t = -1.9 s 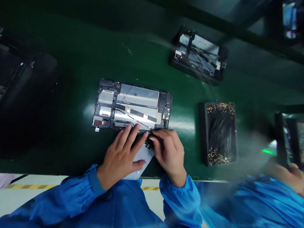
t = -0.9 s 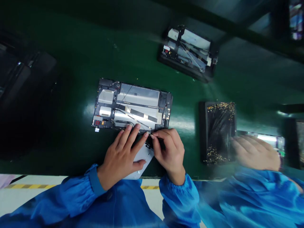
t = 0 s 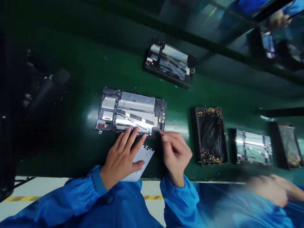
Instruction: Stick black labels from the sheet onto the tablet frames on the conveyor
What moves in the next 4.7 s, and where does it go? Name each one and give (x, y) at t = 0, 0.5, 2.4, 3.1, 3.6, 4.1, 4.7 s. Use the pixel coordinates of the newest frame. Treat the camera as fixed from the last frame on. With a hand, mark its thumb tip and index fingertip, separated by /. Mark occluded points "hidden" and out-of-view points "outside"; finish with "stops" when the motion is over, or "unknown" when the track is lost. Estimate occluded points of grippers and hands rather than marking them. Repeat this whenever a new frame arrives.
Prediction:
black tablet frame with silver interior: (132, 113) (129, 117) (34, 11) stops
black tablet frame with silver interior: (170, 62) (170, 62) hidden (136, 111) stops
white label sheet: (140, 163) (140, 163) (140, 163) (121, 164) (120, 164) (122, 161) (119, 159)
left hand: (141, 159)/(145, 136) (131, 155)/(117, 129) (126, 156)/(120, 138) (125, 161)/(121, 140) (122, 159)/(123, 141) (124, 155)/(122, 133) (125, 152)/(121, 128)
right hand: (164, 135)/(159, 134) (151, 125)/(154, 126) unknown

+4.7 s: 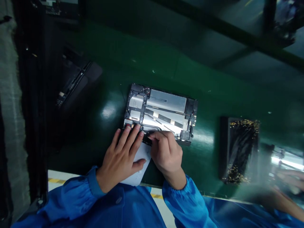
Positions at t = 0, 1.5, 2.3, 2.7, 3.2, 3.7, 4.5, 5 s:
white label sheet: (137, 164) (139, 164) (139, 164) (139, 164) (139, 164) (138, 169) (150, 170) (163, 170)
left hand: (143, 157)/(144, 132) (145, 155)/(145, 132) (144, 155)/(145, 133) (144, 155)/(145, 133) (144, 154)/(144, 132) (143, 160)/(138, 137) (150, 164)/(154, 143) (165, 162)/(171, 140)
right hand: (156, 137)/(147, 134) (155, 137)/(152, 137) (155, 137)/(153, 139) (153, 137)/(154, 138) (150, 135)/(151, 137) (143, 149)/(139, 149) (183, 146)/(180, 149) (184, 141)/(179, 142)

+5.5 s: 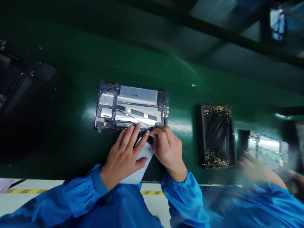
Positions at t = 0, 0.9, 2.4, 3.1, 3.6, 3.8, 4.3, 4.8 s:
black tablet frame with silver interior: (132, 108) (132, 108) (132, 108) (132, 108) (132, 108) (132, 108) (131, 111) (134, 113)
left hand: (144, 155)/(148, 131) (145, 154)/(150, 131) (144, 154)/(149, 130) (133, 153)/(125, 131) (128, 151)/(119, 128) (128, 151)/(121, 128) (123, 151)/(95, 129) (120, 150)/(106, 127)
right hand: (155, 133)/(149, 133) (154, 134)/(152, 135) (156, 135)/(153, 132) (149, 140)/(142, 131) (129, 140)/(119, 128) (129, 141)/(119, 131) (163, 121)/(165, 118) (157, 123)/(160, 132)

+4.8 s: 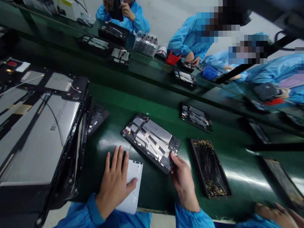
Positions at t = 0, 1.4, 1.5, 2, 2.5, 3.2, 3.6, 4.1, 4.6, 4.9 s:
black tablet frame with silver interior: (151, 141) (124, 88) stops
black tablet frame with silver interior: (196, 117) (182, 104) (176, 111) (148, 142) stops
left hand: (135, 174)/(127, 151) (136, 172)/(134, 150) (135, 172)/(132, 152) (130, 185)/(132, 163) (131, 185)/(135, 166) (136, 178)/(135, 157) (137, 175)/(135, 155) (137, 173)/(137, 156) stops
right hand: (167, 149)/(168, 157) (189, 108)/(193, 110) (182, 118)/(187, 119) (160, 157)/(168, 156) (139, 172)/(133, 169) (144, 156)/(139, 156) (143, 158)/(138, 156) (142, 158)/(139, 155) (143, 159)/(142, 155) (142, 158)/(141, 157)

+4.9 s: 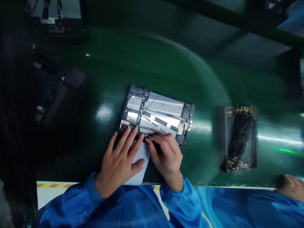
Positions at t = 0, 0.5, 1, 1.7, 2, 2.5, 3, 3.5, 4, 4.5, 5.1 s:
white label sheet: (138, 163) (138, 163) (138, 163) (137, 168) (138, 167) (144, 167) (158, 167) stops
left hand: (142, 155)/(142, 136) (142, 155)/(142, 135) (141, 155)/(142, 135) (140, 162)/(143, 149) (140, 162)/(144, 149) (145, 164)/(150, 149) (158, 162)/(165, 144) (159, 162)/(169, 142) stops
right hand: (149, 139)/(147, 139) (150, 139)/(146, 139) (150, 139)/(148, 140) (149, 152)/(146, 155) (151, 152)/(147, 154) (179, 150)/(176, 153) (177, 145)/(173, 146) (176, 144)/(171, 144) (177, 145)/(178, 146) (177, 145)/(177, 148) (181, 146)/(181, 147)

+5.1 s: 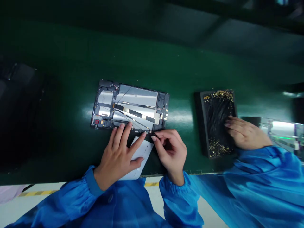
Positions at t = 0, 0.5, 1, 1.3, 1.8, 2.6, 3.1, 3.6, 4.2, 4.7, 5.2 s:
black tablet frame with silver interior: (130, 106) (130, 106) (130, 106) (130, 106) (130, 106) (125, 90) (79, 18) (79, 18) (79, 18) (79, 18) hidden
white label sheet: (138, 158) (138, 158) (138, 158) (138, 158) (138, 158) (138, 158) (97, 171) (125, 173) (115, 216) (130, 194) (84, 204)
left hand: (140, 154)/(144, 132) (140, 153)/(144, 131) (132, 153)/(126, 132) (132, 152)/(122, 130) (130, 151)/(119, 128) (113, 151)/(112, 134) (86, 156)/(97, 151) (115, 179)/(122, 171) (122, 220)/(128, 197) (120, 209)/(125, 197) unknown
right hand: (154, 134)/(154, 135) (151, 139)/(146, 135) (142, 143)/(137, 131) (138, 142)/(133, 127) (142, 143)/(133, 134) (152, 80)/(155, 86) (126, 49)/(132, 56) (115, 174)/(114, 167) (128, 204)/(124, 203) (111, 220)/(110, 213) (69, 224)/(81, 210)

